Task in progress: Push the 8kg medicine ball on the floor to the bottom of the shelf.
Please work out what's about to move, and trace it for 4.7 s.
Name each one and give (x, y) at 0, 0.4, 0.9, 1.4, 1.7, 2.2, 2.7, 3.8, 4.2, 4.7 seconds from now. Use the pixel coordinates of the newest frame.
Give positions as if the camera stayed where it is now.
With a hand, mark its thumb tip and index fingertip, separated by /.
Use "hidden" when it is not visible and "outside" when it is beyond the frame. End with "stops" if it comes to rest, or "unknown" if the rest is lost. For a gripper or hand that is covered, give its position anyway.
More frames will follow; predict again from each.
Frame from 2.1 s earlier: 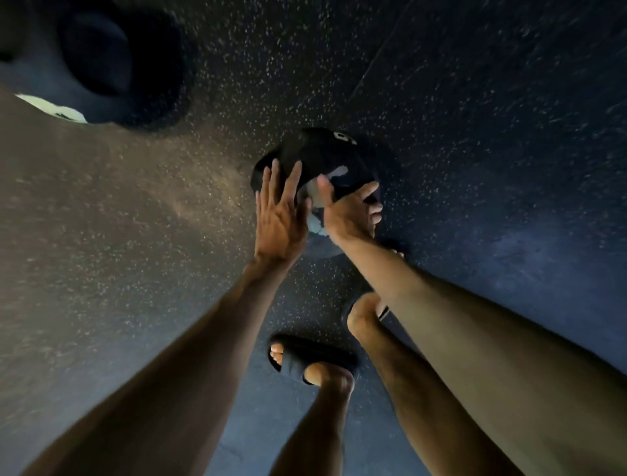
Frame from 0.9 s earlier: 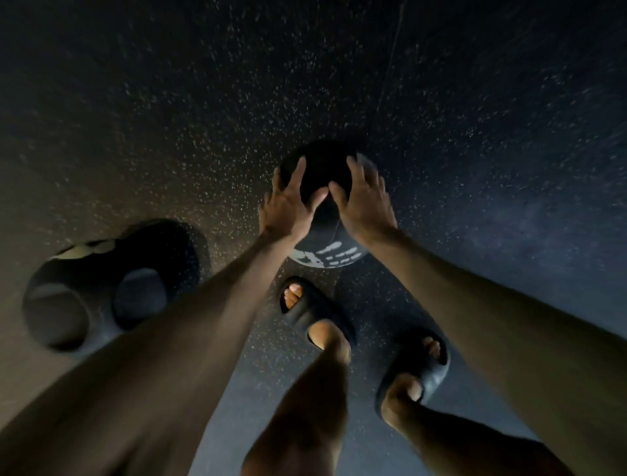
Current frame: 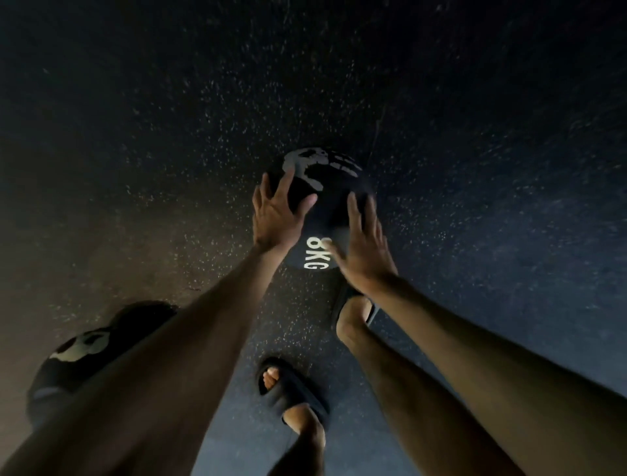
black 8kg medicine ball: (319, 207) (315, 156) (324, 86) (332, 13) outside outside outside outside outside outside
left hand: (313, 196)/(288, 166) (315, 161)/(282, 127) (319, 38)/(294, 9) (328, 11)/outside outside outside outside outside outside outside
right hand: (321, 239)/(353, 194) (319, 137)/(353, 103) (323, 96)/(363, 47) outside outside outside outside outside outside outside

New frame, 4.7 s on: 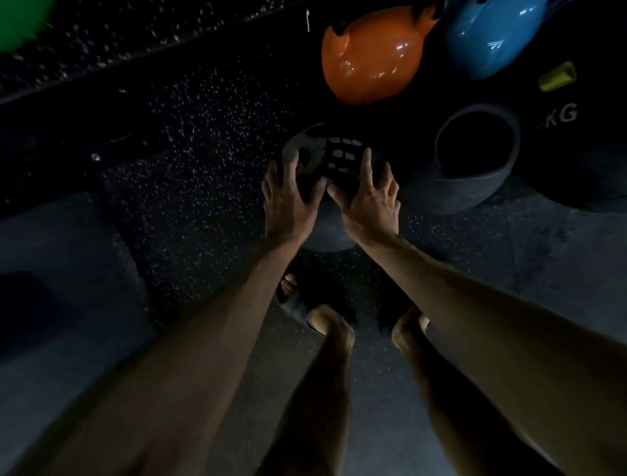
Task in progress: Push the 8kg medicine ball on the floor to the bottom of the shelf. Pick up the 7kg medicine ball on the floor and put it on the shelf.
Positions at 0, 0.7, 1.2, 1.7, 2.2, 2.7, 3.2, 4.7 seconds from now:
black 8kg medicine ball: (329, 186) (324, 172) (324, 172) (324, 172) hidden hidden hidden hidden
left hand: (327, 180)/(294, 157) (292, 254)/(278, 240) unknown
right hand: (332, 180)/(373, 149) (367, 254)/(370, 250) unknown

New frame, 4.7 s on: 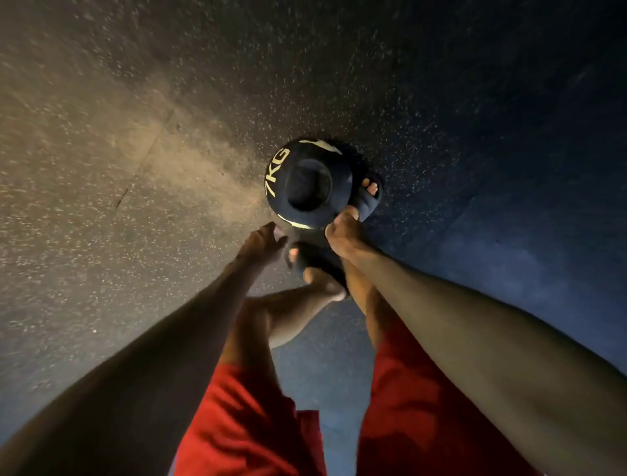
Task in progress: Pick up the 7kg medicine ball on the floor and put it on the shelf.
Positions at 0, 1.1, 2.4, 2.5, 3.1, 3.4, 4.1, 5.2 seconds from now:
black 7kg medicine ball: (309, 184) (334, 153) (396, 3) outside outside outside outside outside
left hand: (291, 237)/(280, 237) (334, 165)/(316, 123) outside outside outside outside outside outside
right hand: (331, 226)/(332, 223) (374, 132)/(385, 135) outside outside outside outside outside outside

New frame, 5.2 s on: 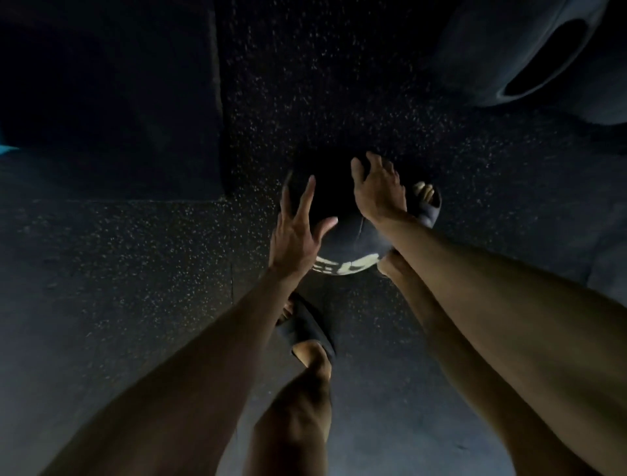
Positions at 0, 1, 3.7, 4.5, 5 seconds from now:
black 7kg medicine ball: (339, 213) (349, 22) hidden hidden hidden
left hand: (338, 217)/(313, 177) outside unknown
right hand: (356, 162)/(369, 156) (357, 43)/(390, 41) unknown

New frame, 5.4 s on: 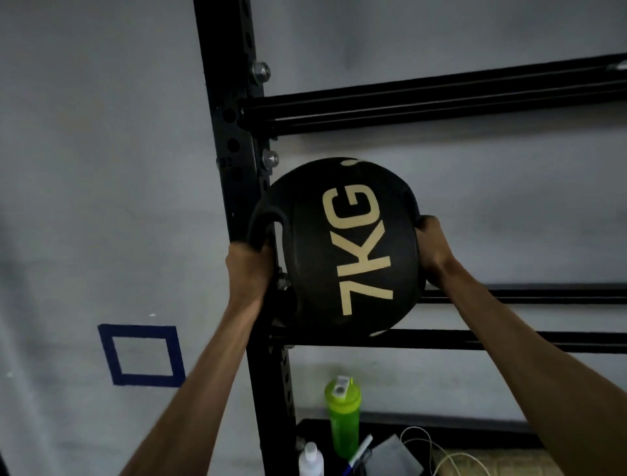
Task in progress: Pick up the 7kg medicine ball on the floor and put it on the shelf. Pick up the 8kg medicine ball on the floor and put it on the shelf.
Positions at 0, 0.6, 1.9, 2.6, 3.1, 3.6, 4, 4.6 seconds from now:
black 7kg medicine ball: (336, 248) (335, 259) (357, 259) hidden hidden hidden hidden hidden
left hand: (265, 238)/(270, 255) (274, 255)/(275, 273) (325, 243)/(301, 241) outside outside outside outside outside
right hand: (399, 226)/(413, 239) (389, 246)/(382, 249) (420, 272)/(410, 276) outside outside outside outside outside

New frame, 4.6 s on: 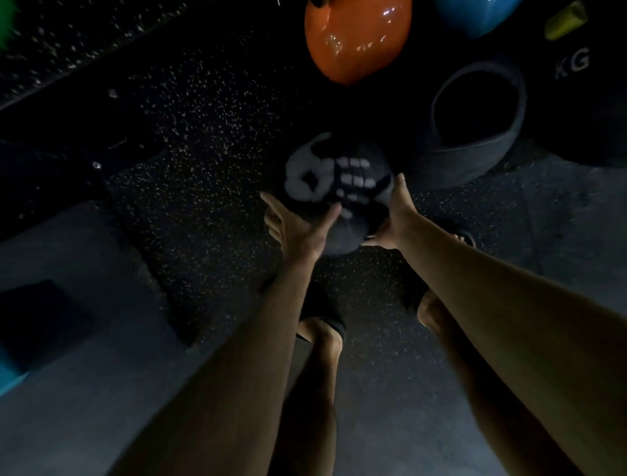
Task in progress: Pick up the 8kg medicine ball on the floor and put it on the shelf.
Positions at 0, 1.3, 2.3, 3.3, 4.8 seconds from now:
black 8kg medicine ball: (331, 191) (348, 293) hidden hidden hidden
left hand: (345, 208)/(270, 194) (260, 357)/(281, 367) unknown
right hand: (396, 174)/(363, 203) (455, 278)/(436, 291) unknown

